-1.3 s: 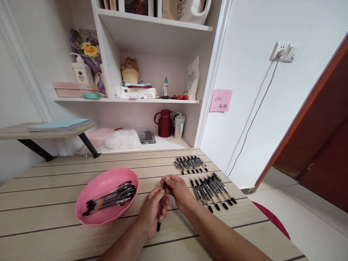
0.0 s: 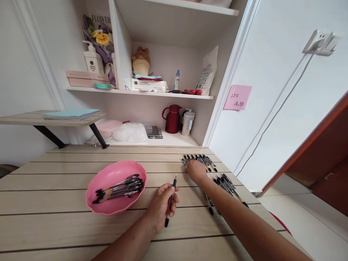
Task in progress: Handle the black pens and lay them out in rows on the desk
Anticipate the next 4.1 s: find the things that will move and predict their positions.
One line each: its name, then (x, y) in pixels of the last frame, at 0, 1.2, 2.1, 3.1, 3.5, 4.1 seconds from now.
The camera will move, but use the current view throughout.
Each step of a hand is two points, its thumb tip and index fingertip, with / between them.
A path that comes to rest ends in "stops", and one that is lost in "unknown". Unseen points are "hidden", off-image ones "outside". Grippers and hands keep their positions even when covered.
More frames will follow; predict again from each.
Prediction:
black pen: (171, 202) (178, 186) (183, 164) stops
left hand: (176, 188)/(178, 190) (182, 173)/(180, 178) (182, 157)/(179, 157) (124, 177)/(126, 176) (120, 187)/(121, 191) (103, 185)/(104, 187)
right hand: (187, 170)/(189, 169) (188, 197)/(190, 205) (188, 207)/(190, 211) (183, 211)/(186, 213) (156, 234)/(152, 210) (148, 243)/(146, 228)

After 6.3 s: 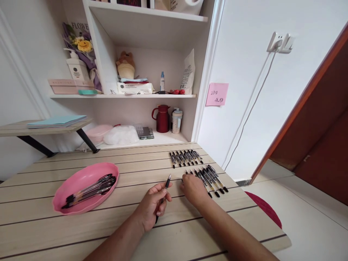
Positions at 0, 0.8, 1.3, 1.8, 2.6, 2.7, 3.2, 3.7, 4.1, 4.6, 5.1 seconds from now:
left hand: (168, 191)/(170, 184) (168, 191)/(171, 186) (170, 192)/(171, 189) (170, 189)/(171, 190) (170, 189)/(171, 191) (170, 189)/(171, 191) (170, 190)/(173, 191) stops
right hand: (184, 185)/(185, 184) (186, 183)/(189, 183) (176, 173)/(179, 181) (171, 173)/(172, 179) (170, 175)/(170, 180) (171, 175)/(169, 178) (177, 167)/(175, 168) (194, 187)/(190, 186) (193, 191)/(191, 193) (192, 191)/(192, 192) (201, 194)/(205, 202)

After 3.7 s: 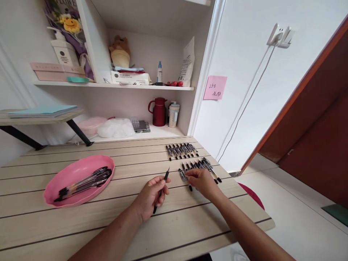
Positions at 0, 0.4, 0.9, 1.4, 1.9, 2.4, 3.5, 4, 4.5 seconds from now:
black pen: (162, 191) (161, 191) (161, 191) (164, 189) (177, 181) (181, 181) stops
left hand: (166, 182)/(170, 181) (166, 182)/(170, 181) (166, 182)/(170, 181) (170, 179)/(170, 181) (178, 174)/(175, 170) (179, 173)/(177, 167) (154, 168)/(154, 164) (86, 181)/(92, 182) unknown
right hand: (189, 178)/(185, 177) (189, 182)/(186, 184) (188, 182)/(187, 183) (196, 185)/(199, 192) (193, 185)/(195, 189) (200, 186)/(202, 192) (202, 205)/(204, 214) stops

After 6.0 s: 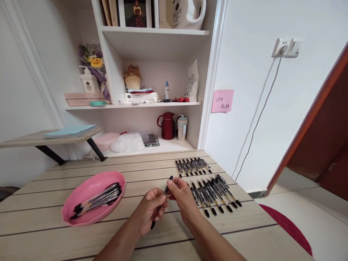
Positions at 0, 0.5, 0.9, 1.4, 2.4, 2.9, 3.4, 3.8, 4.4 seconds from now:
clear and black pen cap: (170, 182) (175, 182) (182, 172) (180, 160) (175, 165) stops
left hand: (167, 197)/(164, 201) (163, 204)/(172, 200) (162, 197)/(167, 190) (161, 195)/(165, 188) (163, 192)/(167, 188) stops
right hand: (169, 182)/(170, 188) (177, 179)/(173, 175) (181, 170)/(183, 170) (183, 164)/(181, 162) (175, 163)/(174, 161) (179, 158)/(178, 159) (175, 169)/(174, 167) (180, 163)/(179, 164) (180, 175)/(184, 174)

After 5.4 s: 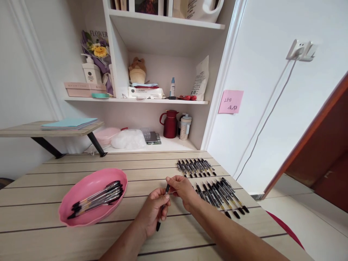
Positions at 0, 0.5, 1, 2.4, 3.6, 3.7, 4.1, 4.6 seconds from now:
black pen: (163, 207) (163, 207) (163, 207) (163, 205) (163, 199) (165, 194) (173, 172) (175, 169)
left hand: (171, 195)/(169, 195) (169, 192)/(170, 194) (169, 191)/(170, 193) (168, 192)/(172, 193) (169, 188)/(168, 186) (170, 183)/(169, 183) (175, 165)/(173, 165) (176, 163)/(173, 162)
right hand: (167, 177)/(171, 185) (168, 177)/(169, 186) (167, 177)/(169, 185) (185, 173)/(183, 174) (184, 208)/(182, 211) (177, 222)/(177, 225) (177, 227)/(175, 228) (176, 228)/(173, 226)

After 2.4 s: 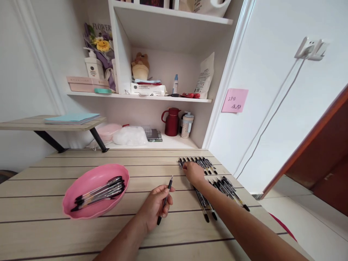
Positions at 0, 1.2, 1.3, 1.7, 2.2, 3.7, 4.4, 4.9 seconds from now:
black pen: (165, 201) (165, 195) (167, 191) (175, 169) (177, 166) stops
left hand: (170, 189)/(173, 189) (171, 185)/(170, 182) (172, 179)/(170, 180) (176, 162)/(174, 162) (178, 160)/(174, 159) (158, 158)/(157, 158) unknown
right hand: (186, 171)/(184, 171) (185, 205)/(183, 208) (179, 218)/(178, 221) (178, 222)/(176, 223) (177, 223)/(174, 222) (177, 223)/(176, 222) (166, 243)/(169, 238) (169, 224)/(169, 229)

